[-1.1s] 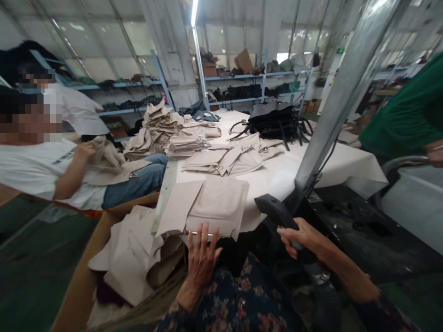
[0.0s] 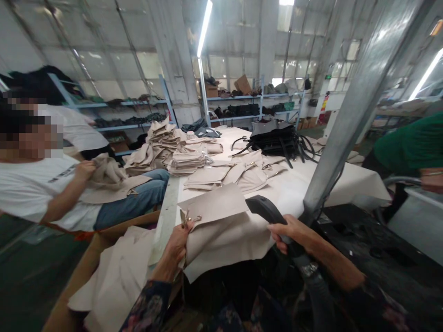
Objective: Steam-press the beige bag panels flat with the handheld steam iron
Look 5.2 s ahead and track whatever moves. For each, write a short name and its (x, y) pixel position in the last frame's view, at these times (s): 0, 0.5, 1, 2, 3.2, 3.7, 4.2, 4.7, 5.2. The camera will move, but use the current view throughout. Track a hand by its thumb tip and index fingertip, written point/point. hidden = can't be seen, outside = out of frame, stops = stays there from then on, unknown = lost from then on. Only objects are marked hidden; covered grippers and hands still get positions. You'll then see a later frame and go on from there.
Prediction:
black handheld steam iron: (271, 214) (274, 217) (253, 216) (253, 217) (268, 206) (268, 208) (268, 209) (258, 224) (247, 221)
beige bag panel with gold zipper: (213, 219) (209, 231) (207, 231) (205, 230) hidden (127, 258) stops
beige bag panel with gold zipper: (206, 177) (206, 177) (206, 177) (206, 177) (206, 177) (208, 177) (207, 190) (212, 204) (208, 202)
left hand: (197, 219)/(198, 222) (233, 230)/(240, 224) stops
right hand: (266, 226)/(277, 238) (269, 228)/(281, 235) (249, 227)/(259, 233) (251, 229)/(260, 234) (264, 217)/(269, 226) unknown

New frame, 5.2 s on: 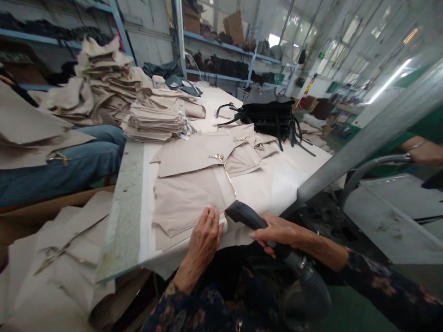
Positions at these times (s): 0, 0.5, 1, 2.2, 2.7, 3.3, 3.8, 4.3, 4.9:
black handheld steam iron: (249, 218) (241, 207) (254, 197) (246, 197) (245, 211) (253, 201) (294, 193) (306, 216) (254, 214)
beige bag panel with gold zipper: (190, 184) (189, 186) (198, 190) (227, 241) (234, 248) (230, 252) (184, 222) (197, 187) (189, 192)
left hand: (222, 223)/(222, 210) (222, 224)/(221, 211) (205, 174)/(206, 170) (213, 201)/(217, 193) (212, 208)/(219, 200) (215, 217)/(223, 202) (186, 158)/(182, 159) (234, 205)/(238, 205) (223, 213)/(220, 214)
right hand: (246, 231)/(258, 238) (240, 223)/(250, 227) (252, 213)/(259, 218) (239, 219)/(246, 221) (241, 225)/(247, 230) (246, 224)/(255, 231) (282, 209)/(290, 222) (306, 244)/(313, 253) (253, 235)/(262, 239)

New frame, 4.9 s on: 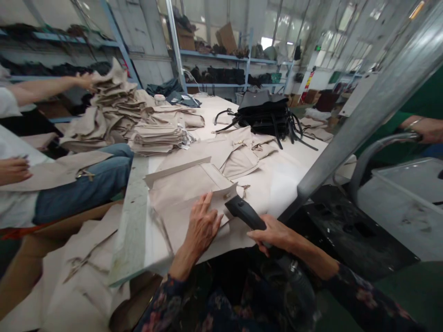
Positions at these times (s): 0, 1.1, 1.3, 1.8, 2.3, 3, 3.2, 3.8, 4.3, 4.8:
black handheld steam iron: (248, 215) (233, 183) (240, 193) (225, 194) (183, 214) (216, 241) (202, 249) (251, 226) (270, 223) (271, 231)
beige bag panel with gold zipper: (188, 198) (191, 202) (189, 201) (189, 202) (191, 200) (190, 205) (189, 204) (191, 203) (169, 168) (194, 204)
left hand: (220, 216)/(217, 217) (219, 213)/(216, 208) (219, 214)/(216, 208) (203, 233)/(204, 223) (176, 247)/(180, 235) (176, 249)/(179, 235) (171, 252)/(178, 236) (201, 210)/(197, 199) (189, 163)/(191, 161) (214, 231)/(219, 222)
right hand: (247, 235)/(257, 239) (226, 195)/(236, 201) (237, 211)/(247, 217) (221, 212)/(234, 217) (175, 230)/(188, 229) (218, 266)/(234, 265) (202, 276)/(215, 273) (252, 254)/(262, 255) (269, 245)/(275, 250) (272, 254)/(286, 267)

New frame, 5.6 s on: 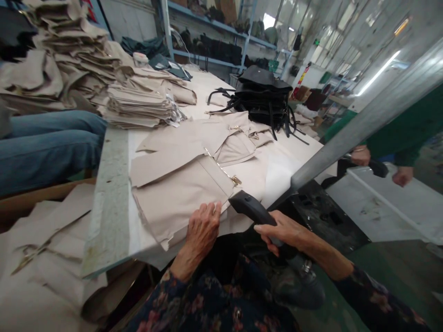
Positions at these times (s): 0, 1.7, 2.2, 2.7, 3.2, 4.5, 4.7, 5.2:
black handheld steam iron: (255, 211) (255, 189) (236, 197) (224, 196) (228, 198) (209, 190) (198, 185) (173, 171)
beige bag panel with gold zipper: (180, 192) (191, 181) (191, 187) (191, 192) (193, 191) (198, 216) (194, 219) (194, 221)
left hand: (214, 216)/(220, 204) (195, 202)/(197, 205) unknown
right hand: (253, 230)/(266, 240) (253, 205)/(264, 216) (237, 217)/(248, 224) (222, 218)/(236, 224) (227, 219)/(240, 227) (208, 208)/(224, 216) (195, 205)/(212, 213) (168, 192)/(184, 198)

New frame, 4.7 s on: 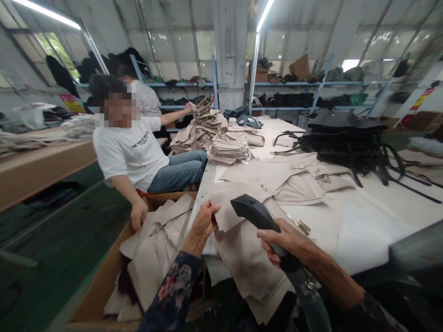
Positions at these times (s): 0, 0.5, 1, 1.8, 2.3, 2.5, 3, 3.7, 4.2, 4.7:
black handheld steam iron: (260, 217) (246, 202) (269, 206) (324, 253) (294, 233) (290, 228) (358, 240) (349, 285) (291, 232) (300, 218)
beige bag panel with gold zipper: (251, 247) (253, 258) (253, 257) (286, 252) (373, 292) (391, 321) (286, 224) (304, 252) (258, 212) (250, 205)
left hand: (224, 207)/(224, 199) (228, 215)/(230, 211) (222, 219)/(223, 214) (252, 208)/(253, 211) (263, 212)/(270, 209) (263, 214)/(268, 210) (220, 138)/(229, 129) (264, 217)/(265, 213) (257, 215)/(257, 213) (257, 215)/(256, 216)
right hand: (257, 232)/(269, 246) (242, 216)/(249, 224) (261, 214)/(268, 222) (323, 274)/(325, 286) (292, 254)/(296, 263) (286, 241)/(292, 255) (350, 260)/(348, 275) (350, 316)/(359, 331) (285, 240)/(292, 253) (293, 228)/(302, 243)

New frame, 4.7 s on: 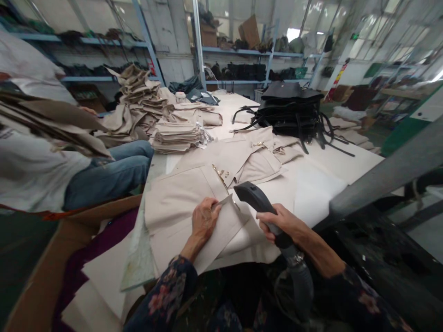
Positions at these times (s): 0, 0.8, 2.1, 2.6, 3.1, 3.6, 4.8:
black handheld steam iron: (260, 202) (256, 201) (296, 240) (293, 236) (291, 232) (274, 242) (272, 211)
beige bag panel with gold zipper: (192, 212) (193, 232) hidden (147, 234) stops
beige bag panel with gold zipper: (215, 155) (215, 155) (215, 155) (215, 164) (225, 173) (218, 191) (218, 189)
left hand: (219, 206)/(220, 206) (220, 227)/(220, 230) unknown
right hand: (254, 215)/(264, 227) (250, 212)/(261, 223) (297, 265)/(294, 268) unknown

